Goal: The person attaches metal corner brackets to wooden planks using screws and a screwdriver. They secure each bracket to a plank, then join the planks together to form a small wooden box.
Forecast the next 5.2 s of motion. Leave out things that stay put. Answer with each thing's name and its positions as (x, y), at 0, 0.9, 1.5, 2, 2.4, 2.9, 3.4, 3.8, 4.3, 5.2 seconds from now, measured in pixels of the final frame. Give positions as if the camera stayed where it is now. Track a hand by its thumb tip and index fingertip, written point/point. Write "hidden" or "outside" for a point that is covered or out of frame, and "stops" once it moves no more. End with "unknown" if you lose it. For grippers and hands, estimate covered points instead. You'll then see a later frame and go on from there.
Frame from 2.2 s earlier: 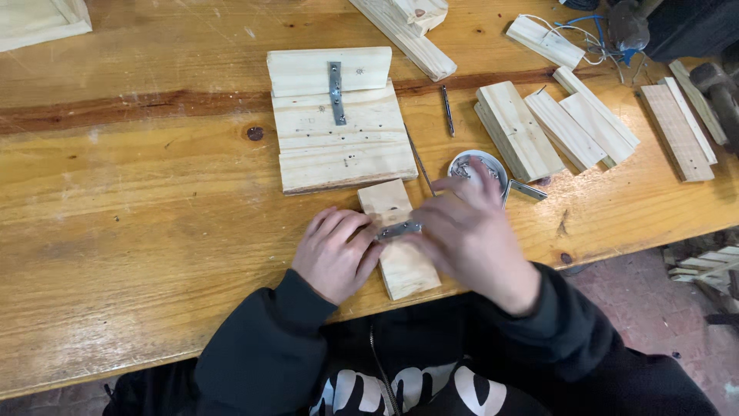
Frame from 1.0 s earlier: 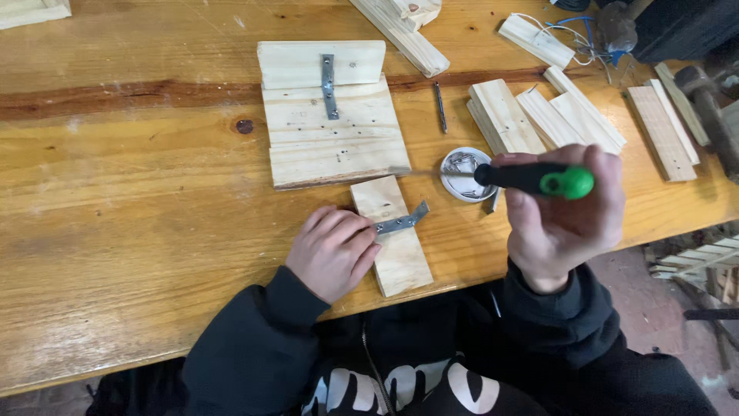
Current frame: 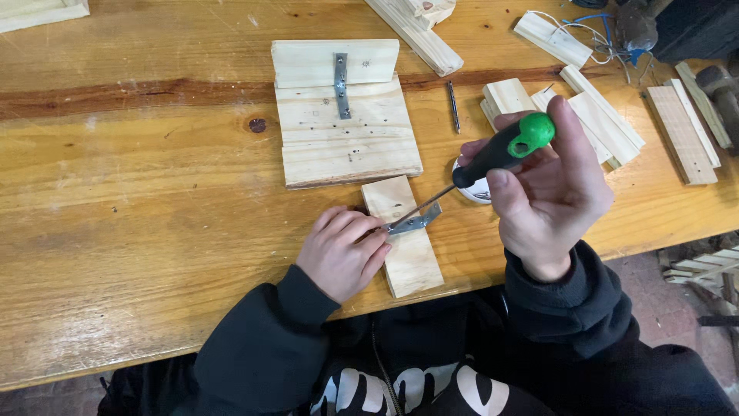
green and black screwdriver: (470, 172) (439, 156) (448, 177) (443, 171) (444, 169) (450, 163) (452, 166) (454, 167) (455, 169) (440, 171)
right hand: (494, 174)/(559, 105) (432, 152)/(494, 87) (471, 178)/(505, 132) (463, 163)/(498, 119) (457, 168)/(495, 111) (445, 161)/(500, 106) (442, 158)/(514, 98) (445, 158)/(517, 99) (465, 159)/(517, 117) (444, 174)/(486, 110)

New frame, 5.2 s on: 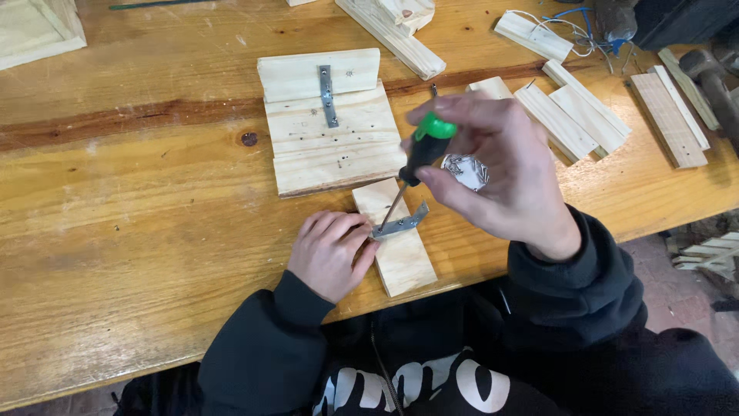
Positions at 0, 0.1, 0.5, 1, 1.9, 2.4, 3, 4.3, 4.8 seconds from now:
green and black screwdriver: (412, 170) (409, 172) (412, 166) (414, 170) (464, 163) (434, 200) stops
small wooden plank with corner bracket: (394, 237) (393, 237) (394, 236) (393, 236) (396, 239) (390, 238) (387, 223) (362, 238) (282, 215)
left hand: (377, 242)/(372, 231) (375, 242)/(370, 231) (375, 241)/(372, 230) (377, 242)/(370, 231) (380, 237)/(379, 232) (379, 240)/(376, 236) (378, 231)/(378, 224) (340, 207)/(331, 191) (237, 193)/(246, 191)
right hand: (416, 173)/(446, 110) (427, 176)/(438, 119) (413, 169)/(447, 103) (410, 165)/(456, 109) (459, 172)/(494, 170) (434, 222)/(447, 201) (418, 236)/(406, 187) (421, 220)/(414, 195) (388, 209)/(387, 167)

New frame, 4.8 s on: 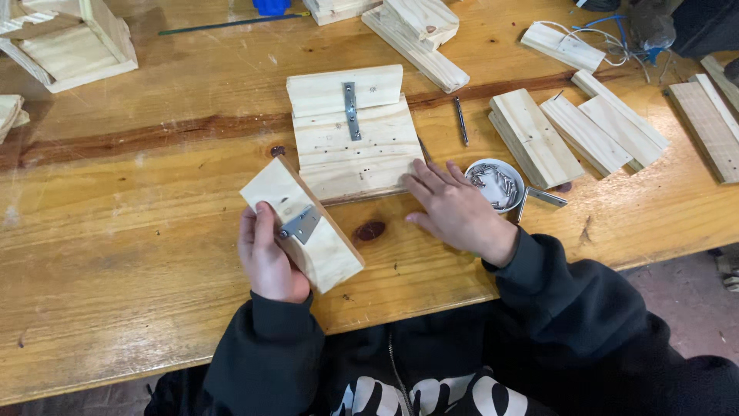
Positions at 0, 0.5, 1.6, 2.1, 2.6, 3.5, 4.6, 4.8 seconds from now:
small wooden plank with corner bracket: (303, 225) (297, 222) (241, 219) (240, 216) (259, 165) (348, 137) (345, 120) (346, 139)
wooden base board with upright side: (354, 136) (346, 140) (352, 164) (356, 174) (361, 183) (368, 207) (379, 225) (379, 229)
left hand: (261, 204)/(270, 201) (254, 203)/(260, 199) (189, 206)/(192, 200) (191, 200)/(192, 193) (234, 133)/(225, 116) (369, 139)/(364, 126) (369, 215)/(331, 168) (367, 218)/(333, 198)
right hand: (405, 221)/(404, 180) (394, 229)/(381, 206) (350, 253)/(338, 231) (344, 241)/(336, 233) (316, 259)/(328, 242) (363, 154)/(330, 81) (361, 127)/(365, 100) (358, 143)/(360, 120)

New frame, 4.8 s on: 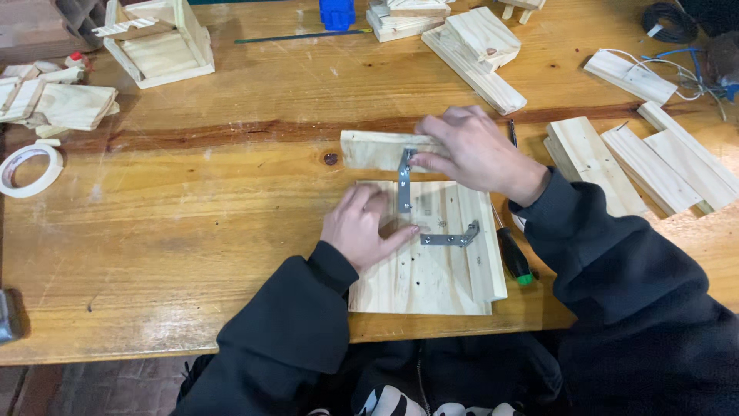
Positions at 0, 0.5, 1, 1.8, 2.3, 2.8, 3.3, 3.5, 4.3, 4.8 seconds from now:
small wooden plank with corner bracket: (404, 153) (408, 174) stops
small silver screw: hidden hidden hidden hidden hidden hidden (504, 220) (458, 237) (432, 220) (419, 225)
left hand: (415, 232)/(382, 208) (411, 244)/(404, 221) (411, 245)/(409, 227) (411, 244)/(409, 229) (422, 242)/(416, 224) (429, 235)/(418, 221) (447, 245)/(443, 221) (458, 249)/(458, 222) (424, 223)/(429, 221) (414, 245)/(416, 230)
right hand: (415, 158)/(419, 136) (421, 174)/(426, 163) (425, 179)/(432, 170) (456, 170)/(457, 152) (551, 211)/(551, 207) (534, 210)/(545, 219) (515, 217)/(512, 213) (471, 229)/(470, 235) (442, 216)/(434, 217) (429, 215)/(443, 219)

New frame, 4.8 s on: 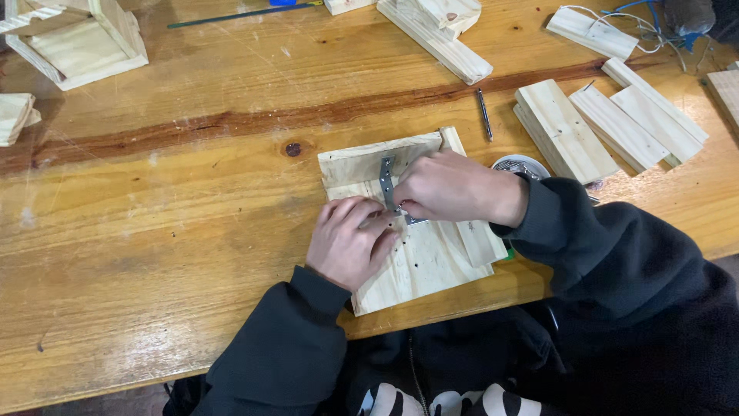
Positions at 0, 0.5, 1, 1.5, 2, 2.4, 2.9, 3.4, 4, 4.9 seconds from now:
green and black screwdriver: (509, 251) (509, 251) (509, 251) (497, 215) (573, 186) (622, 147) (486, 158) (470, 155) (454, 147) (451, 150)
left hand: (393, 234)/(393, 218) (393, 232)/(392, 218) (393, 234)/(390, 216) (400, 237)/(388, 210) (405, 240)/(390, 209) (396, 240)/(383, 205) (399, 242)/(392, 217) (404, 246)/(397, 218) (404, 246)/(398, 218) (396, 241)/(391, 218)
right hand: (405, 201)/(420, 203) (399, 203)/(411, 206) (420, 199)/(431, 197) (503, 258)/(496, 221) (569, 202)/(584, 183) (657, 145)/outside (496, 153)/(532, 93) (458, 153)/(508, 91) (428, 131)/(467, 83) (421, 151)/(466, 97)

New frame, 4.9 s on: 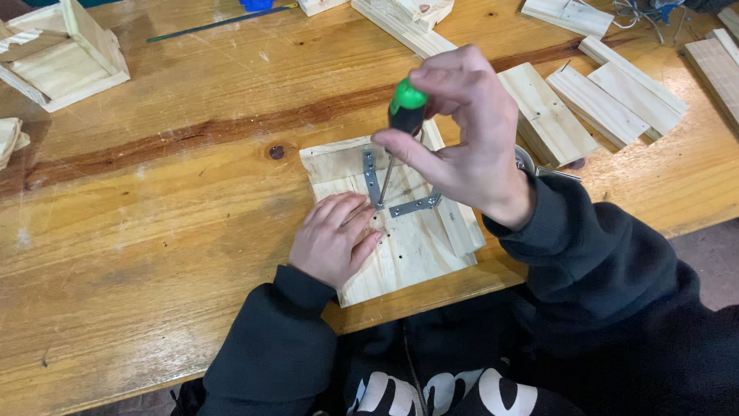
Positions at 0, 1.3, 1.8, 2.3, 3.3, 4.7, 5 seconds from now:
green and black screwdriver: (398, 136) (403, 150) (396, 161) (393, 158) (389, 156) (510, 184) (483, 191)
left hand: (379, 233)/(373, 211) (379, 234)/(373, 210) (383, 237)/(373, 210) (396, 317)/(372, 204) (395, 302)/(372, 205) (399, 302)/(383, 203) (401, 282)/(383, 199)
right hand: (380, 141)/(414, 84) (388, 147)/(425, 99) (396, 164)/(418, 121) (408, 157)/(417, 115) (404, 142)/(399, 101) (519, 222)/(541, 208) (487, 230)/(503, 214)

